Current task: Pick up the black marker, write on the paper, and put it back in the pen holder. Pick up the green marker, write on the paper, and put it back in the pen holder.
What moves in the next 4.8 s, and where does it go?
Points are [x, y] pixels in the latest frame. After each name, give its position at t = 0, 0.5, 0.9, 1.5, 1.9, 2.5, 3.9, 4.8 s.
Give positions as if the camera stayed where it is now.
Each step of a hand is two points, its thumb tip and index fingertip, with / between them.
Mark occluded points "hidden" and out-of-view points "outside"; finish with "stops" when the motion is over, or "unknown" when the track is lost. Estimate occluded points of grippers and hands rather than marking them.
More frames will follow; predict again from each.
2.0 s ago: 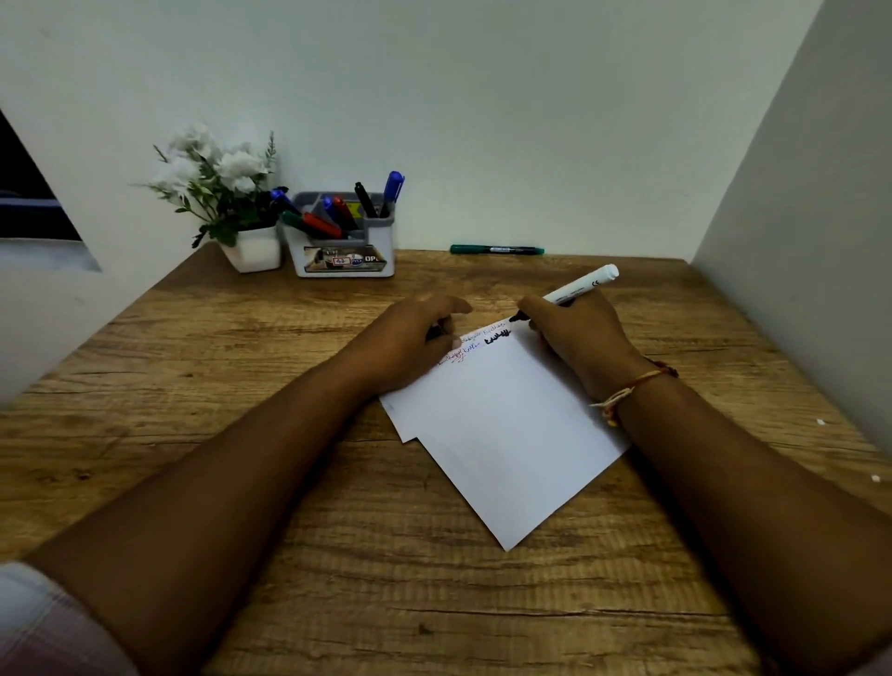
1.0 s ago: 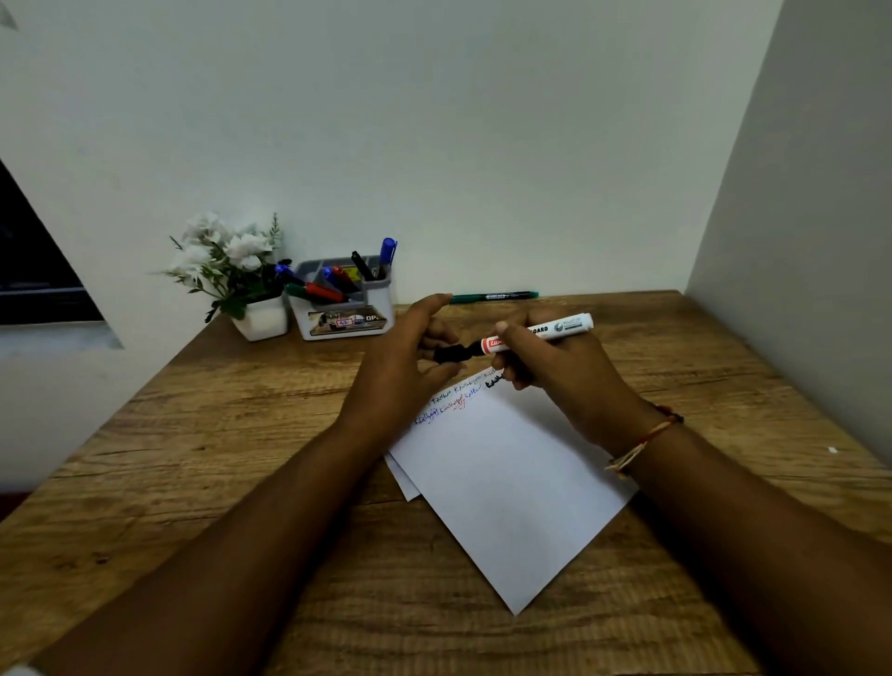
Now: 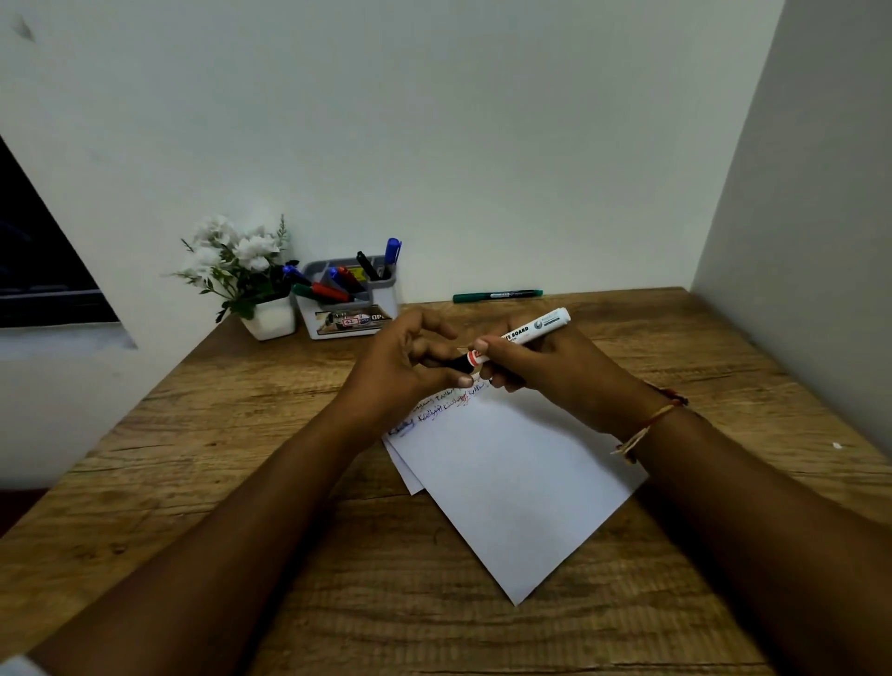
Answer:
black marker with white barrel: [516, 337] [383, 271] [291, 226] [299, 257] [304, 274] stops
black marker cap: [454, 362] [330, 269] [258, 203] hidden hidden hidden hidden hidden
green marker: [498, 294] [498, 294] [498, 294] [498, 294] [498, 294] [498, 294] [504, 313] [559, 345]
green marker cap: [468, 297] [468, 297] [468, 297] [468, 297] [468, 297] [468, 297] [456, 322] [500, 354]
left hand: [471, 381]/[455, 338] [341, 266]/[324, 245] [275, 203]/[255, 194] [313, 255]/[311, 259] [391, 291]/[385, 280] [444, 359]/[442, 346] [457, 337]/[447, 304] [499, 361]/[515, 339]
right hand: [481, 338]/[478, 357] [508, 317]/[502, 342] [496, 335]/[497, 347] [492, 342]/[495, 357] [489, 348]/[498, 371] [525, 308]/[534, 304] [530, 306]/[535, 308] [516, 333]/[504, 355]

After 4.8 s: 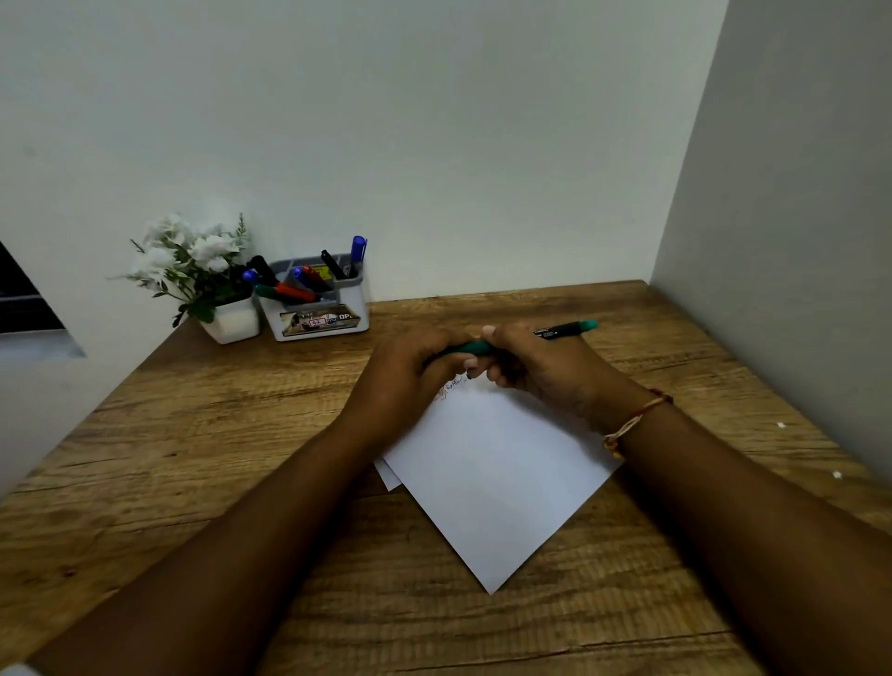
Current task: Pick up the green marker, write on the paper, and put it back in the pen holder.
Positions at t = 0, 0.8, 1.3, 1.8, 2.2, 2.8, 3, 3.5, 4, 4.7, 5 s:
green marker: [527, 337] [553, 328] [539, 329] [541, 336] [540, 334] [540, 335] [541, 334] [541, 334] stops
green marker cap: [470, 348] [443, 353] [444, 380] stops
left hand: [468, 356]/[483, 333] [443, 363]/[457, 345] [447, 388]/[457, 375] stops
right hand: [484, 327]/[473, 350] [516, 326]/[503, 339] [501, 350]/[499, 357] [503, 359]/[500, 368] [502, 358]/[503, 366] [505, 357]/[508, 370] [508, 356]/[512, 370] [508, 356]/[511, 369] [509, 356]/[516, 369] [511, 350]/[518, 372] [513, 349]/[517, 368]

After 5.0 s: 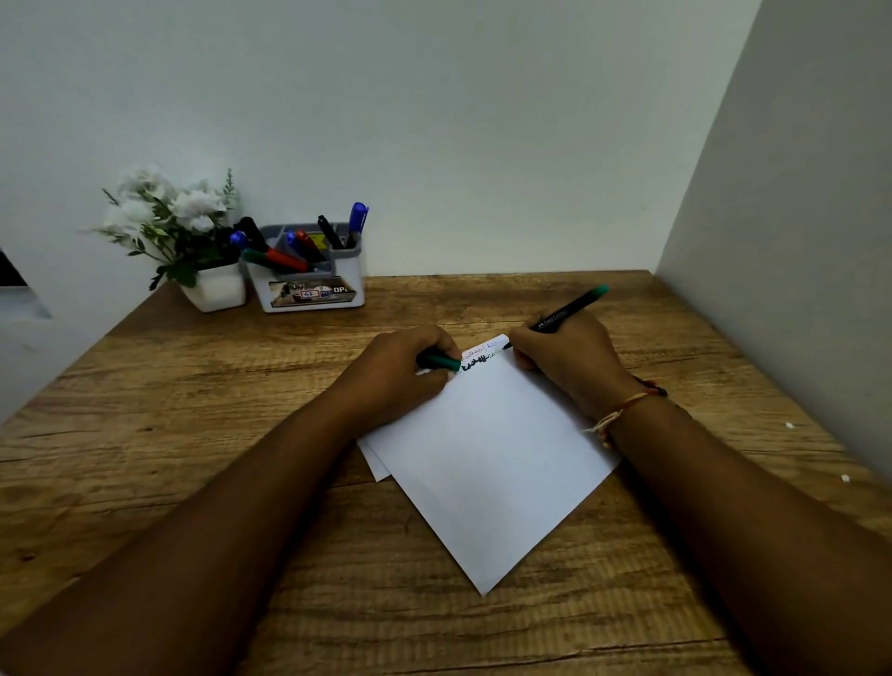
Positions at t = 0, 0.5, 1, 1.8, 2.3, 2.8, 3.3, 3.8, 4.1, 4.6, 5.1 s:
green marker: [557, 316] [557, 315] [565, 296] [534, 307] [501, 317] [492, 317] [488, 314] [404, 264] [315, 184] [303, 198] [311, 217]
green marker cap: [440, 361] [439, 362] [426, 325] [442, 328] [443, 328] [438, 328] [434, 323] [348, 271] [269, 166] [272, 164] [277, 194]
left hand: [443, 372]/[457, 357] [446, 373]/[459, 358] [440, 334]/[446, 314] [461, 340]/[465, 314] [462, 340]/[472, 311] [460, 340]/[469, 317] [452, 330]/[455, 315] [378, 268]/[350, 244] [295, 172]/[267, 143] [287, 164]/[275, 138] [309, 193]/[300, 182]
right hand: [518, 333]/[522, 354] [521, 335]/[524, 355] [523, 287]/[512, 297] [496, 303]/[496, 310] [502, 299]/[476, 313] [503, 292]/[502, 314] [499, 299]/[496, 310] [505, 280]/[499, 270] [485, 305]/[480, 278] [477, 317]/[472, 296] [476, 324]/[471, 301]

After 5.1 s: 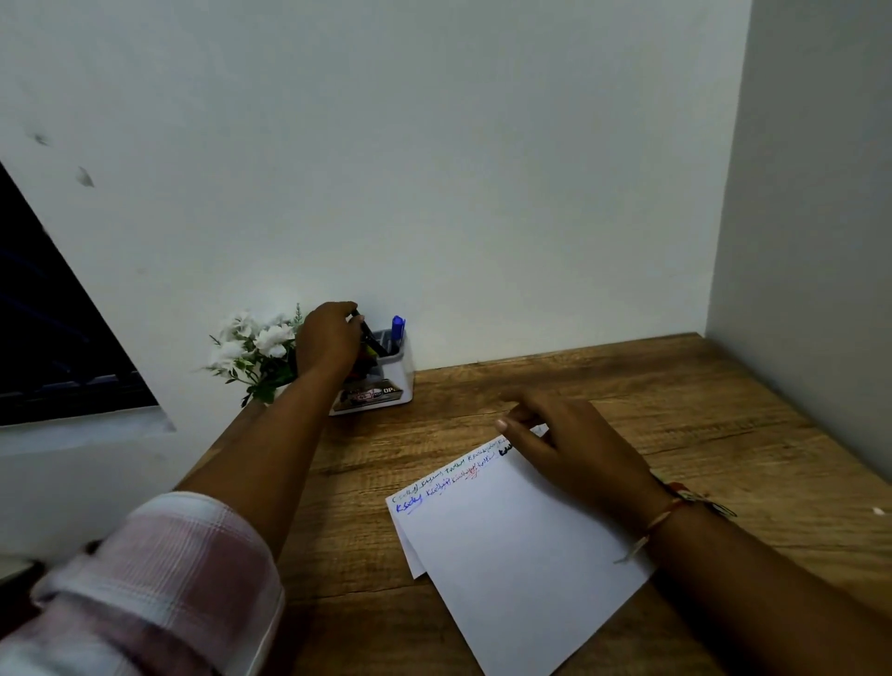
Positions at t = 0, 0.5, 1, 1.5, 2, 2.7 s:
green marker: [364, 329] [350, 341] stops
green marker cap: [334, 317] [339, 337] stops
white paper with writing: [516, 555] [516, 555] [526, 548] [525, 537] [521, 517] [526, 526]
left hand: [358, 314]/[351, 305] [425, 397]/[412, 371] [441, 461]/[428, 439] [442, 475]/[425, 435] [423, 462]/[402, 425] [430, 477]/[413, 453]
right hand: [501, 421]/[498, 396] [507, 420]/[511, 396] [537, 437]/[541, 396] [543, 440]/[547, 396] [566, 417]/[573, 390] [567, 437]/[579, 417]

